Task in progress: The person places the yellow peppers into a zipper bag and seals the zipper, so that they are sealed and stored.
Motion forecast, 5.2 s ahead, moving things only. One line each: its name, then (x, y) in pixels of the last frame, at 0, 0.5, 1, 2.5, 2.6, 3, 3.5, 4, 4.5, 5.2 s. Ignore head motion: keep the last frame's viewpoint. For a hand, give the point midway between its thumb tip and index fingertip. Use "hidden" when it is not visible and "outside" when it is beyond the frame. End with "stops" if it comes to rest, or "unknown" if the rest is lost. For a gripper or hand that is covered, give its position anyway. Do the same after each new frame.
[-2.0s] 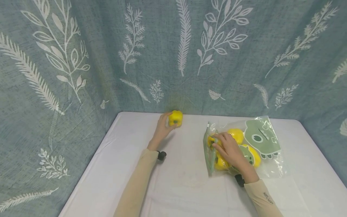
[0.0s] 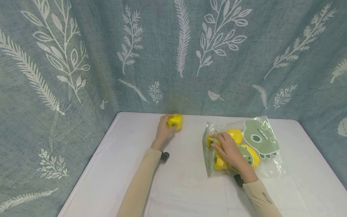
yellow bell pepper: (175, 122) (176, 125) (179, 128) (190, 137) (191, 138) (195, 141) (198, 143) (199, 145) (203, 145) (205, 147)
left hand: (168, 121) (169, 125) (170, 127) (181, 136) (181, 137) (185, 140) (189, 143) (190, 143) (193, 146) (193, 146)

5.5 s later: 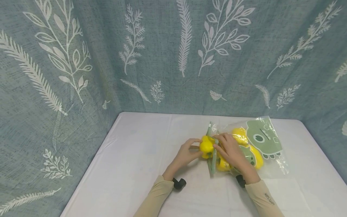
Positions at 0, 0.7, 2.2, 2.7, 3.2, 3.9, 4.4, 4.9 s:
yellow bell pepper: (208, 147) (211, 149) (214, 150) (216, 150) (218, 151) (221, 154) stops
left hand: (195, 146) (197, 148) (201, 150) (203, 151) (204, 152) stops

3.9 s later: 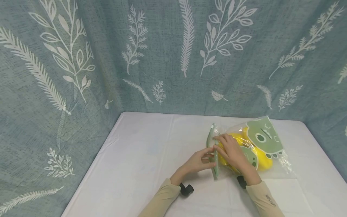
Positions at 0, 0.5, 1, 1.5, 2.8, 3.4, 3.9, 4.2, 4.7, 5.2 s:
left hand: (208, 154) (208, 154) (207, 153) (204, 151) (200, 140) (200, 143) (202, 147) (204, 150) (203, 156) (203, 163)
right hand: (205, 141) (205, 141) (205, 141) (204, 142) (205, 139) (206, 133) (206, 124) (206, 122) (204, 122) (203, 122)

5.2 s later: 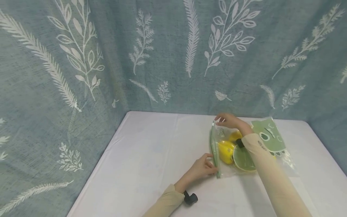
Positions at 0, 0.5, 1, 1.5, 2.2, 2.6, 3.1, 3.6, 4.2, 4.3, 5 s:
left hand: (208, 161) (210, 163) (211, 165) (209, 165) (208, 163) (208, 164) (207, 163) (206, 160) (205, 149) (205, 146) (204, 132)
right hand: (208, 122) (208, 124) (210, 120) (211, 119) (213, 118) (213, 117) (212, 117) (210, 118) stops

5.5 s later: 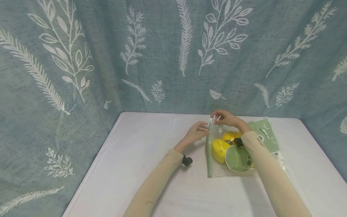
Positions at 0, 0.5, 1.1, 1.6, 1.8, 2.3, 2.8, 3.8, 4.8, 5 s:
left hand: (201, 127) (202, 123) (203, 119) (203, 120) (203, 121) (204, 123) (204, 126) (205, 131) (205, 135) (204, 136)

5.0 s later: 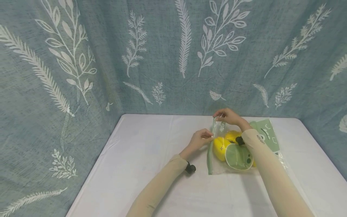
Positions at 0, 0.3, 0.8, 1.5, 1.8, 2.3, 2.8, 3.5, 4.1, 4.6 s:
left hand: (205, 136) (205, 137) (205, 139) (205, 141) (205, 143) (205, 149) (205, 154) (205, 162) (206, 166) (205, 166)

